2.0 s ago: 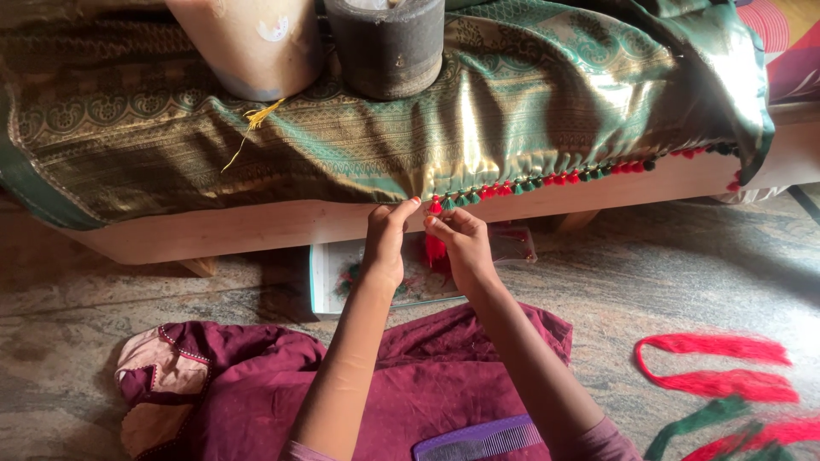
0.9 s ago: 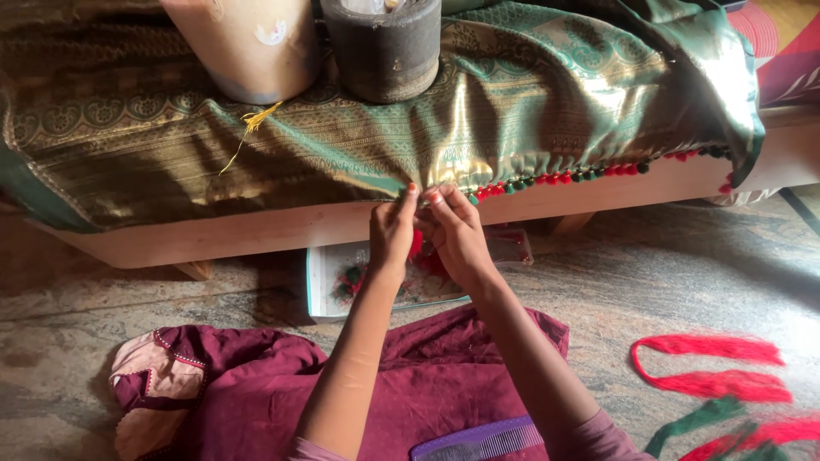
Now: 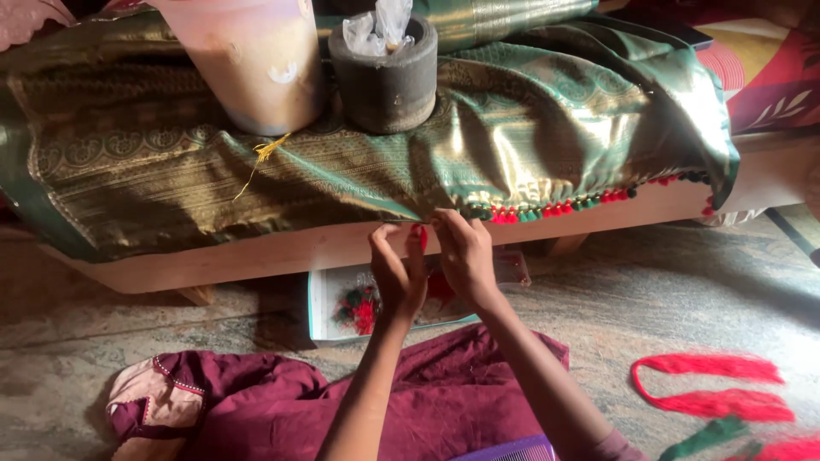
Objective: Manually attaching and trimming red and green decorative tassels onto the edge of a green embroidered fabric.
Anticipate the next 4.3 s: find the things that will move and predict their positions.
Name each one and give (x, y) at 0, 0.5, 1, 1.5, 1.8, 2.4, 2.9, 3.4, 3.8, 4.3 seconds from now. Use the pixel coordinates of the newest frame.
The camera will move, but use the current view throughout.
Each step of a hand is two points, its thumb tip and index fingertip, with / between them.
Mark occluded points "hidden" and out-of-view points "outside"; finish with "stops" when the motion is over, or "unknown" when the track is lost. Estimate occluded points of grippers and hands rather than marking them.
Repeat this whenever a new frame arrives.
black-handled scissors: hidden hidden hidden hidden hidden outside outside (554, 298) (528, 252) (528, 249)
needle with red thread bundle: (420, 238) (430, 242) (424, 230) (429, 235) (428, 231) (409, 329) (391, 418) stops
left hand: (413, 224)/(405, 225) (428, 215)/(432, 203) (417, 205)/(427, 190) (411, 209)/(425, 193) (411, 210)/(426, 205) (363, 385)/(364, 370) (418, 246)/(412, 233) (435, 218)/(440, 220) (428, 223)/(434, 220) (424, 224)/(424, 220)
right hand: (438, 221)/(434, 214) (426, 196)/(421, 189) (423, 181)/(422, 180) (429, 171)/(429, 171) (427, 179)/(424, 176) (484, 384)/(480, 382) outside (572, 350)/(587, 337) (568, 293)/(579, 278) (571, 278)/(578, 270)

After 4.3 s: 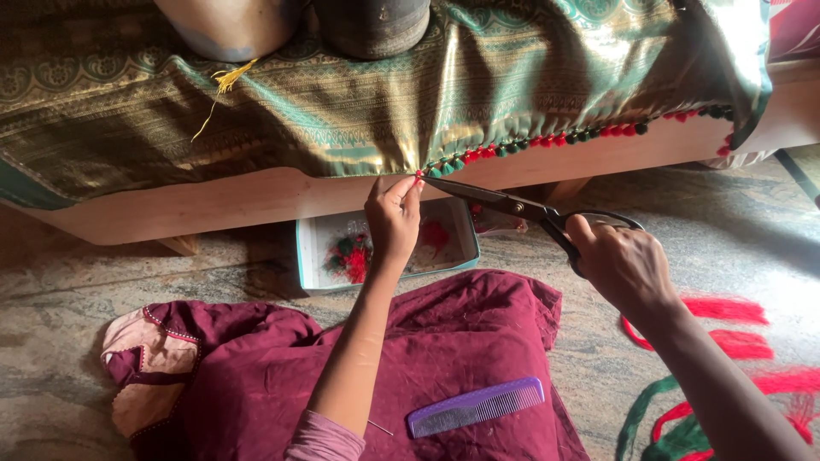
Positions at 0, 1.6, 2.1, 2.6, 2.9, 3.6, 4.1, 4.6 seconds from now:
black-handled scissors: (532, 210) hidden hidden (487, 446) stops
green and gold embroidered fabric: (389, 105) (382, 108) (382, 103) (372, 103) (387, 114) (385, 106) stops
left hand: (418, 182)/(417, 178) (387, 210)/(379, 199) (405, 157)/(420, 157) (409, 153)/(414, 167) (447, 168)/(451, 172) (414, 151)/(449, 156) (472, 176)/(472, 196) (469, 183)/(474, 183)

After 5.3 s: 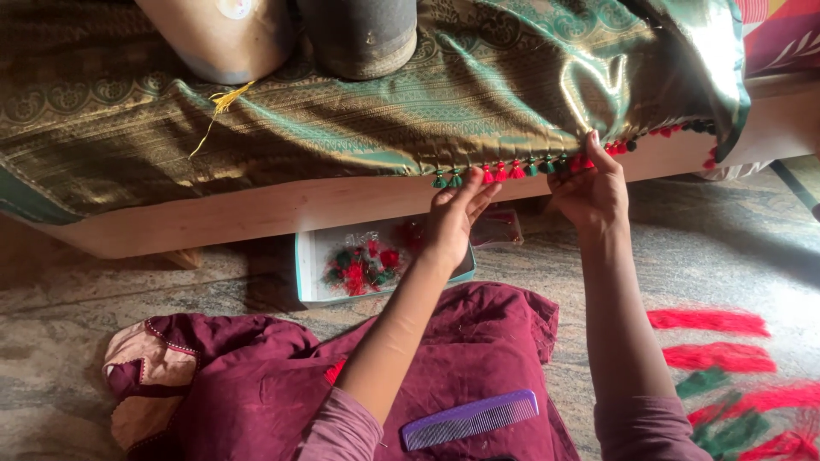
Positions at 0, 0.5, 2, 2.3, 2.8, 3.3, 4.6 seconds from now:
green and gold embroidered fabric: (384, 122) (382, 128) (385, 119) (383, 120) (383, 119) (381, 108) (375, 105)
left hand: (464, 170)/(483, 173) (479, 190)/(479, 203) (436, 177)/(443, 183) (431, 185)/(439, 189) (427, 196)/(441, 200) (433, 167)/(453, 156) (430, 176)/(430, 183)
right hand: (595, 133)/(584, 138) (594, 134)/(582, 136) (562, 164)/(555, 169) (482, 178)/(479, 170) (430, 176)/(419, 183) (438, 181)/(429, 181) (442, 183)/(438, 186)

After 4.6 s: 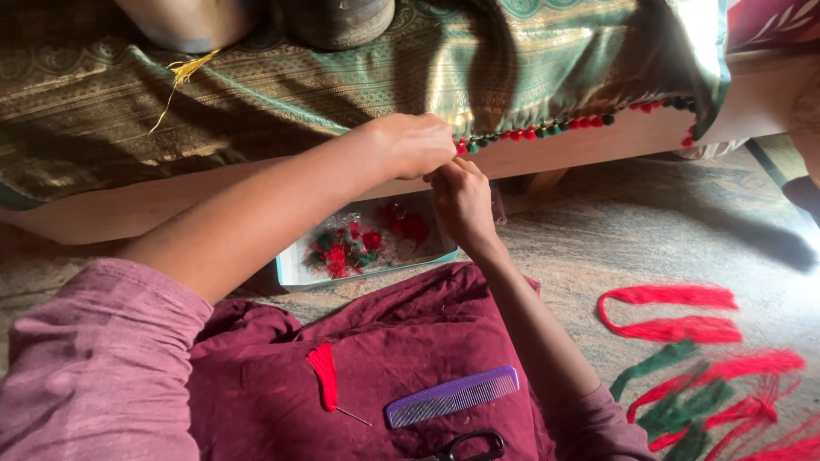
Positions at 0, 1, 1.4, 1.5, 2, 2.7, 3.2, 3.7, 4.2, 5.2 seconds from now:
black-handled scissors: (455, 452) (452, 457) (489, 441) (490, 402) (517, 230) (511, 214) (514, 212) (526, 213) (519, 210) (518, 208)
green and gold embroidered fabric: (365, 90) (373, 96) (373, 89) (373, 86) (361, 80) (352, 77) stops
left hand: (425, 165)/(425, 173) (420, 160)/(428, 167) (431, 158)/(443, 153) (429, 153)/(442, 151) (435, 131)/(446, 136) (430, 125)/(446, 125) (430, 125)/(444, 127) (431, 126)/(443, 128) (430, 129)/(443, 131) (428, 134)/(441, 134)
right hand: (437, 173)/(432, 176) outside/(469, 457) (502, 444)/(503, 436) (509, 412)/(510, 404) (499, 285)/(539, 285) (494, 263)/(529, 256) (501, 258)/(537, 256) (508, 263)/(549, 264) (507, 257)/(546, 255) (509, 254)/(546, 253)

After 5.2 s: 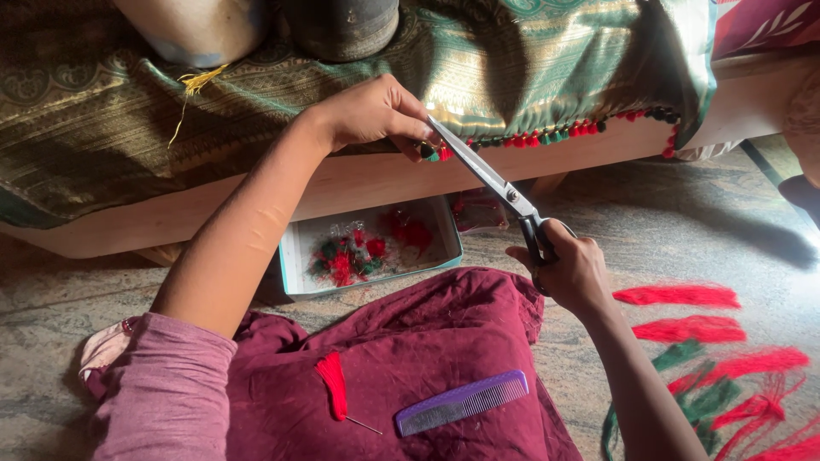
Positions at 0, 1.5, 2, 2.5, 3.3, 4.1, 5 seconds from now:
black-handled scissors: (520, 205) (501, 215) (507, 217) (501, 216) (512, 210) (513, 293) (549, 220)
green and gold embroidered fabric: (352, 81) (352, 83) (351, 84) (352, 83) (351, 85) (366, 105) (366, 103)
left hand: (429, 134)/(442, 134) (426, 128)/(440, 129) (427, 127)/(437, 127) (426, 129)/(438, 129) (422, 135)/(436, 132) (407, 175)/(401, 177) (419, 154)/(417, 162)
right hand: (510, 253)/(546, 251) (488, 264)/(523, 266) (488, 269)/(530, 270) (487, 265)/(522, 267) (501, 261)/(533, 256) (506, 318)/(517, 317) (588, 252)/(575, 252)

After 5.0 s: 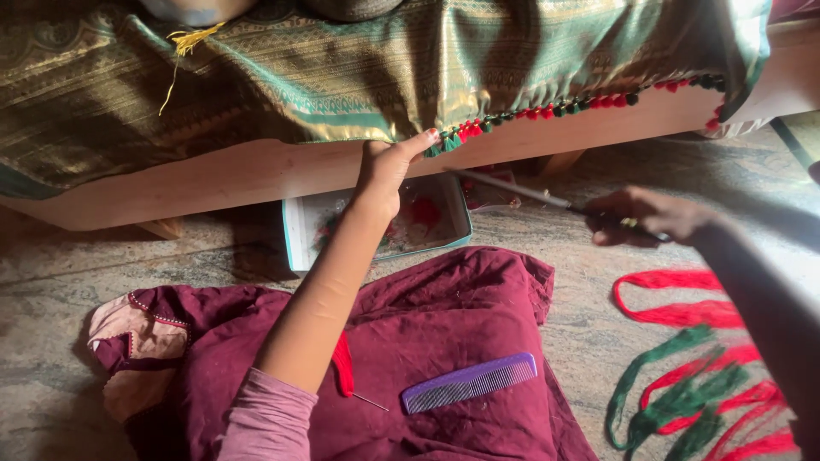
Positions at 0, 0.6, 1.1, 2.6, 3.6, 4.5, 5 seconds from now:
black-handled scissors: (570, 206) (571, 173) (560, 166) (510, 438) (571, 185) (553, 161) (551, 161)
left hand: (434, 135)/(432, 142) (428, 146)/(430, 150) (424, 151)/(426, 150) (416, 140)/(418, 154) (430, 153)/(432, 155) stops
right hand: (612, 242)/(597, 241) (613, 209)/(592, 189) (604, 199)/(591, 187) (512, 457)/(511, 436) (618, 206)/(609, 206) (598, 175)/(598, 179) (596, 195)/(599, 182)

